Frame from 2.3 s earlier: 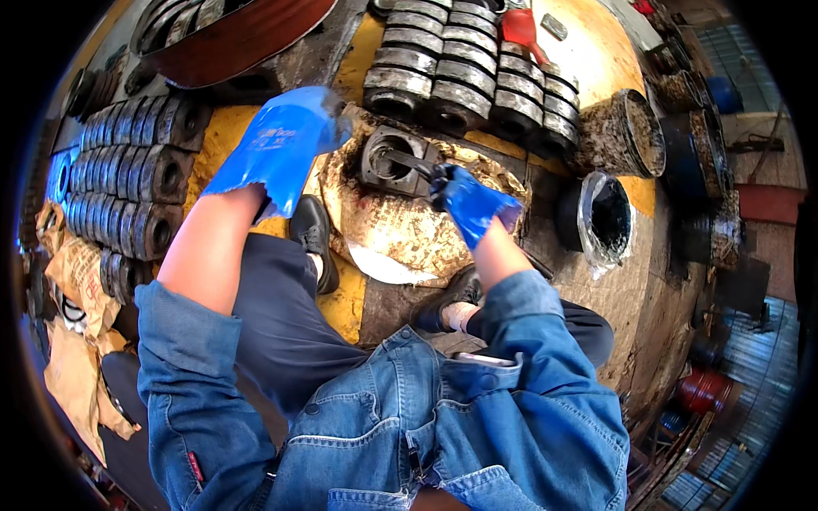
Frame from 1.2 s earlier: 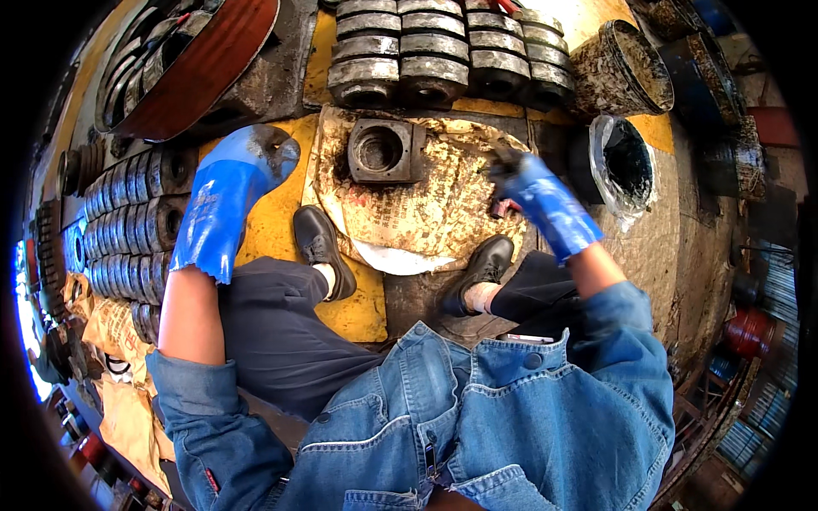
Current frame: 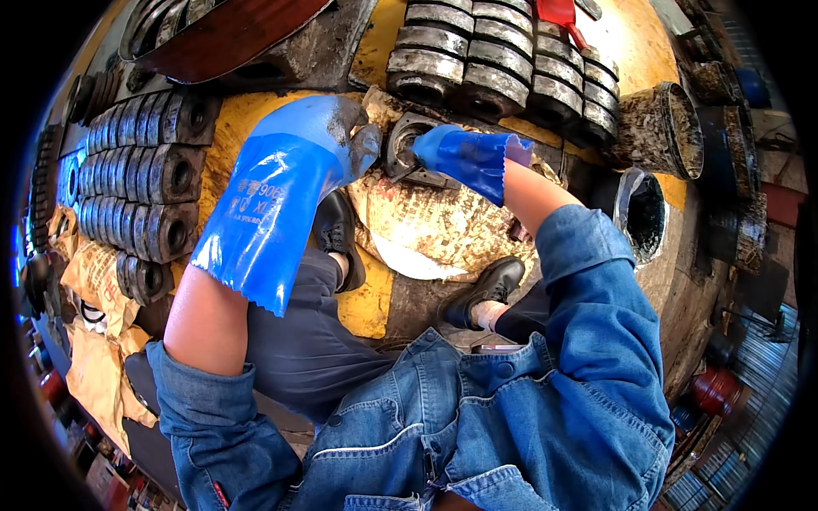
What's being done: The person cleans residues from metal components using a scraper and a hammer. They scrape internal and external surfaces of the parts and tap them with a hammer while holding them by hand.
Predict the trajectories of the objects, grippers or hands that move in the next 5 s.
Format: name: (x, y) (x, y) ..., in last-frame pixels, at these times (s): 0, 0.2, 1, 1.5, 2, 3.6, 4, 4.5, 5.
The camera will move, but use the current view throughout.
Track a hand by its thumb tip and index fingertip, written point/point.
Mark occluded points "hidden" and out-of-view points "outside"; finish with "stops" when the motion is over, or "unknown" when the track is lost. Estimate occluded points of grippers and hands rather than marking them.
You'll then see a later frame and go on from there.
flat metal scraper: (412, 156) (416, 175) (444, 157) (438, 155) (444, 151) (431, 127) (443, 157) (441, 173) (432, 173)
right hand: (429, 158)/(422, 155) (439, 160)/(425, 160) (439, 149)/(441, 153) (469, 139)/(462, 146) (462, 142)/(462, 139) (432, 142)/(442, 142) (442, 151)/(441, 156) (454, 155)/(454, 164) (469, 178)/(473, 191)

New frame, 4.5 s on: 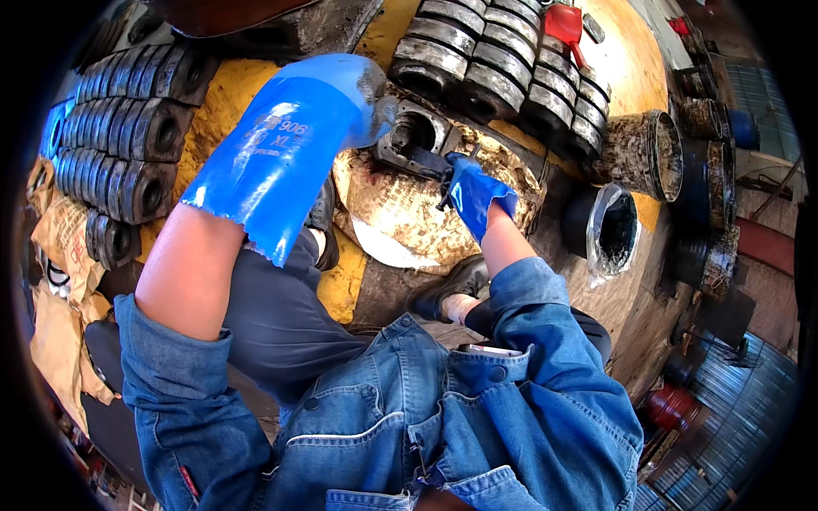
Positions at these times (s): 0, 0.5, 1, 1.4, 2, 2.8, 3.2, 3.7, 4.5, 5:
flat metal scraper: (431, 164) (420, 163) (620, 233) (594, 208) (433, 148) (443, 146) (434, 142) (412, 103) (431, 114) (430, 142)
left hand: (383, 109)/(370, 93) (360, 102)/(347, 90) (353, 108)/(346, 96) (358, 105)/(344, 95) (368, 97)/(358, 80) (383, 95)/(364, 85) (381, 101)/(364, 95) (378, 101)/(362, 91) (381, 105)/(369, 93) (394, 104)/(381, 92)
right hand: (446, 148)/(444, 156) (455, 172)/(458, 186) (635, 241)/(624, 233) (572, 235)/(573, 237) (468, 172)/(461, 158) (446, 160)/(451, 158) (449, 141)/(450, 141) (414, 121)/(416, 122) (435, 133)/(443, 132) (443, 133)/(435, 128)

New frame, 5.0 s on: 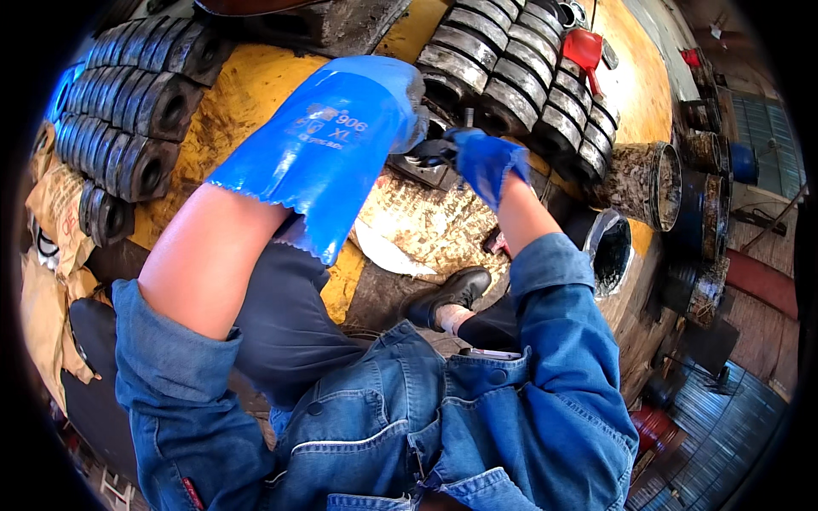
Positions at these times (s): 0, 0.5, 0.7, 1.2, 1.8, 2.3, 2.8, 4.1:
flat metal scraper: (435, 149) (437, 138) (429, 157) (410, 149) (543, 201) (588, 228) (508, 205) (454, 211)
left hand: (413, 112)/(400, 97) (395, 109)/(380, 96) (403, 107)/(389, 92) (398, 115)/(388, 99) (371, 108)/(360, 96) (355, 116)/(349, 104) (394, 112)/(383, 98) (392, 137)/(388, 121)
right hand: (448, 142)/(441, 136) (443, 146)/(453, 153) (440, 149)/(440, 158) (434, 135)/(424, 134) (557, 212)/(547, 214) (555, 245)/(563, 247) (498, 223)/(501, 221) (387, 170)/(376, 169)

